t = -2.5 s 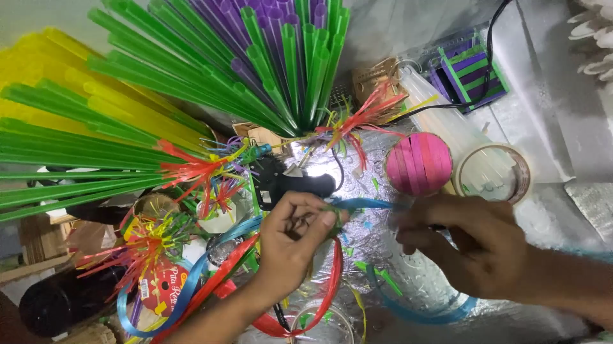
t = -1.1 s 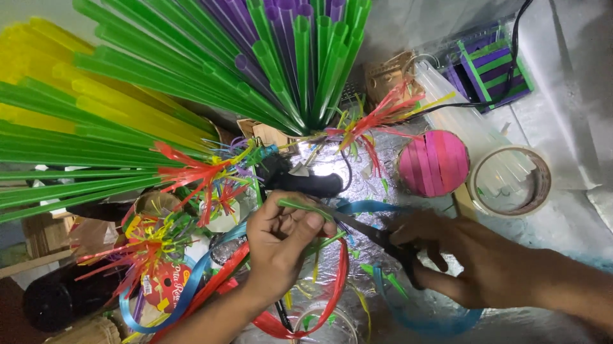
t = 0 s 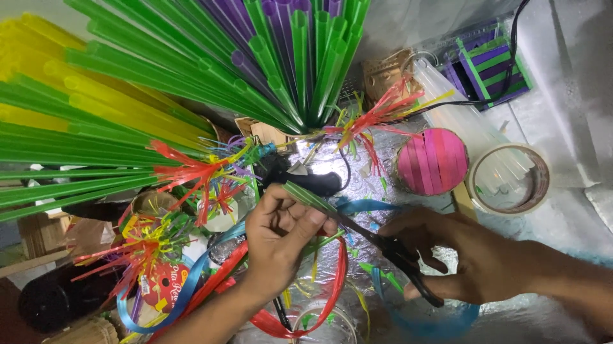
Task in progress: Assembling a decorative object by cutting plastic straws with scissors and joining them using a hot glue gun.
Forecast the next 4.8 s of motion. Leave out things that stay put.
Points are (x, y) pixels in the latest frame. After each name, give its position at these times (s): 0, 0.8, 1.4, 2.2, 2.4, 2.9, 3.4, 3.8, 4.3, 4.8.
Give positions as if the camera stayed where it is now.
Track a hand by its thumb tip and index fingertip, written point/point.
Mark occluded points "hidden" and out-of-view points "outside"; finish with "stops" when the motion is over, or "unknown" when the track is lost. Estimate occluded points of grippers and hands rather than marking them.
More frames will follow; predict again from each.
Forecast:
short green straw piece: (311, 200) (314, 200) (314, 205) (319, 205) (318, 205) (326, 208) (326, 207) (330, 210) (332, 213) (334, 215)
left hand: (320, 216)/(298, 217) (323, 217)/(300, 194) (325, 219)/(301, 201) (331, 222)/(307, 201) (331, 222)/(307, 197) (334, 226)/(311, 199) (330, 218)/(318, 221) (335, 223)/(322, 223) (339, 228)/(320, 229) (333, 221)/(320, 227)

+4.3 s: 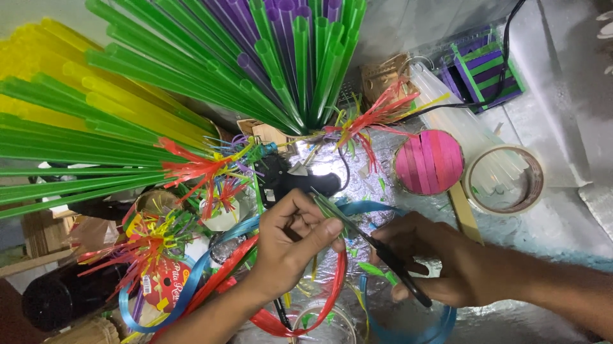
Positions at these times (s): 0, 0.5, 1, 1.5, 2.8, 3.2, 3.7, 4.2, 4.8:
short green straw piece: (331, 212) (333, 213) (335, 215) (337, 220) (343, 223) (343, 224) (348, 224) (380, 262) (363, 237)
black-handled scissors: (377, 247) (376, 246) (376, 246) (376, 246) (377, 244) (378, 244) (383, 239) (391, 234) (397, 223)
left hand: (338, 226)/(320, 227) (332, 219)/(319, 226) (333, 221)/(321, 226) (336, 225)/(324, 230) (341, 229)/(330, 228) (340, 228)/(332, 227) (344, 229)/(337, 229) (379, 269)/(379, 262) (364, 248)/(363, 226)
right hand: (395, 297)/(375, 236) (395, 296)/(375, 237) (393, 294)/(374, 236) (393, 295)/(374, 238) (396, 295)/(376, 236) (397, 292)/(377, 234) (398, 283)/(382, 227) (377, 273)/(386, 217) (386, 250)/(391, 213)

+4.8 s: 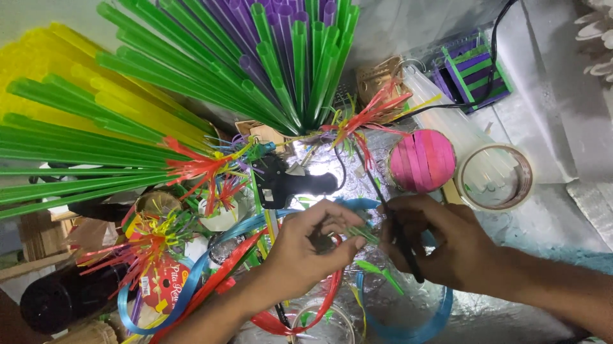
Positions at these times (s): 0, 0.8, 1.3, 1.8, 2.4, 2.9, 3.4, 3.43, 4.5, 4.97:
short green straw piece: (360, 234) (323, 212) (316, 201) (317, 205) (323, 209) (322, 208) (327, 211) (327, 211) (327, 211) (335, 216)
black-handled scissors: (393, 220) (380, 246) (376, 253) (373, 255) (373, 253) (373, 250) (375, 249) (375, 249) (374, 247) (378, 248)
left hand: (361, 244)/(359, 223) (317, 213)/(288, 182) (316, 210)/(284, 185) (320, 214)/(286, 188) (321, 217)/(287, 189) (321, 215)/(285, 181) (325, 217)/(294, 185) (324, 216)/(293, 184) (322, 215)/(291, 198) (329, 219)/(298, 202)
right hand: (382, 247)/(387, 210) (384, 299)/(375, 240) (378, 305)/(367, 253) (375, 309)/(363, 250) (377, 309)/(366, 245) (380, 304)/(365, 239) (383, 305)/(369, 240) (383, 305)/(369, 239) (382, 305)/(369, 239) (388, 307)/(370, 237)

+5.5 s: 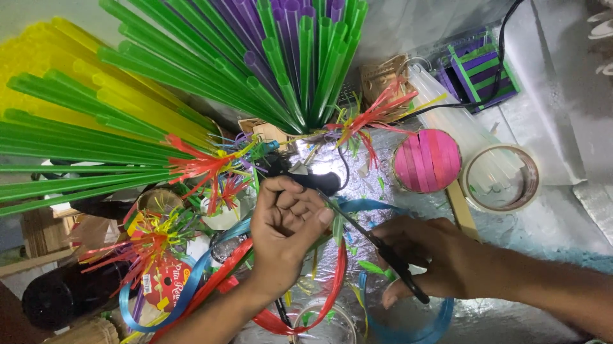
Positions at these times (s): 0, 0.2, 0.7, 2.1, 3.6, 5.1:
short green straw piece: (336, 218) (338, 218) (339, 218) (344, 234) (352, 222) (356, 218)
black-handled scissors: (381, 247) (382, 247) (381, 247) (383, 248) (393, 256) hidden
left hand: (327, 214)/(301, 195) (331, 217)/(298, 201) (330, 216)/(296, 206) (340, 227)/(305, 211) (345, 225)/(333, 193) (345, 228)/(346, 223)
right hand: (391, 305)/(373, 234) (389, 306)/(372, 236) (390, 305)/(371, 235) (393, 309)/(376, 237) (416, 269)/(416, 276) (410, 244)/(395, 236)

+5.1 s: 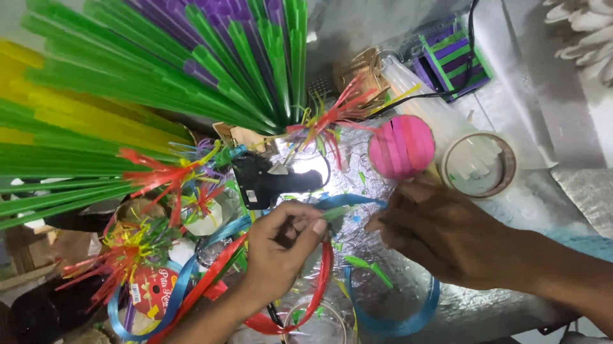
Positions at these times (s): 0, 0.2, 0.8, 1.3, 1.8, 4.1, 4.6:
short green straw piece: (333, 214) (314, 208) (336, 227) hidden hidden (333, 233) (334, 233)
black-handled scissors: hidden hidden (364, 231) (336, 224) (349, 229) hidden hidden
left hand: (323, 224)/(325, 220) (309, 219)/(311, 216) (321, 231)/(322, 221) (320, 224)/(323, 219) (326, 232)/(327, 229) (317, 237)/(319, 234) (317, 236)/(319, 232)
right hand: (383, 236)/(371, 229) (375, 264)/(371, 258) (362, 239)/(325, 213) (366, 232)/(330, 221) (367, 237)/(329, 230) unknown

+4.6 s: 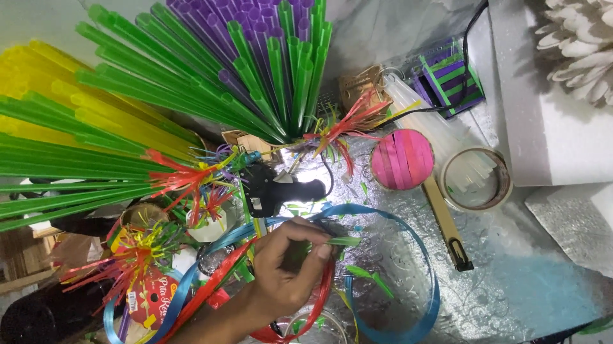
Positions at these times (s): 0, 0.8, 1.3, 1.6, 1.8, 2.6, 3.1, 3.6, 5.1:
short green straw piece: (341, 242) (333, 217) (335, 236) (335, 247) (334, 241) (334, 248) (333, 228) (333, 246) (337, 231)
black-handled scissors: hidden (384, 240) (381, 241) (372, 236) (369, 230) (373, 235) (378, 248) (376, 234) hidden
left hand: (325, 245)/(326, 241) (322, 232)/(323, 229) (325, 232)/(326, 228) (328, 237)/(316, 247) (330, 239)/(318, 247) (327, 241)/(319, 250) (324, 236)/(320, 239) (325, 238)/(316, 246) (333, 230)/(338, 221)

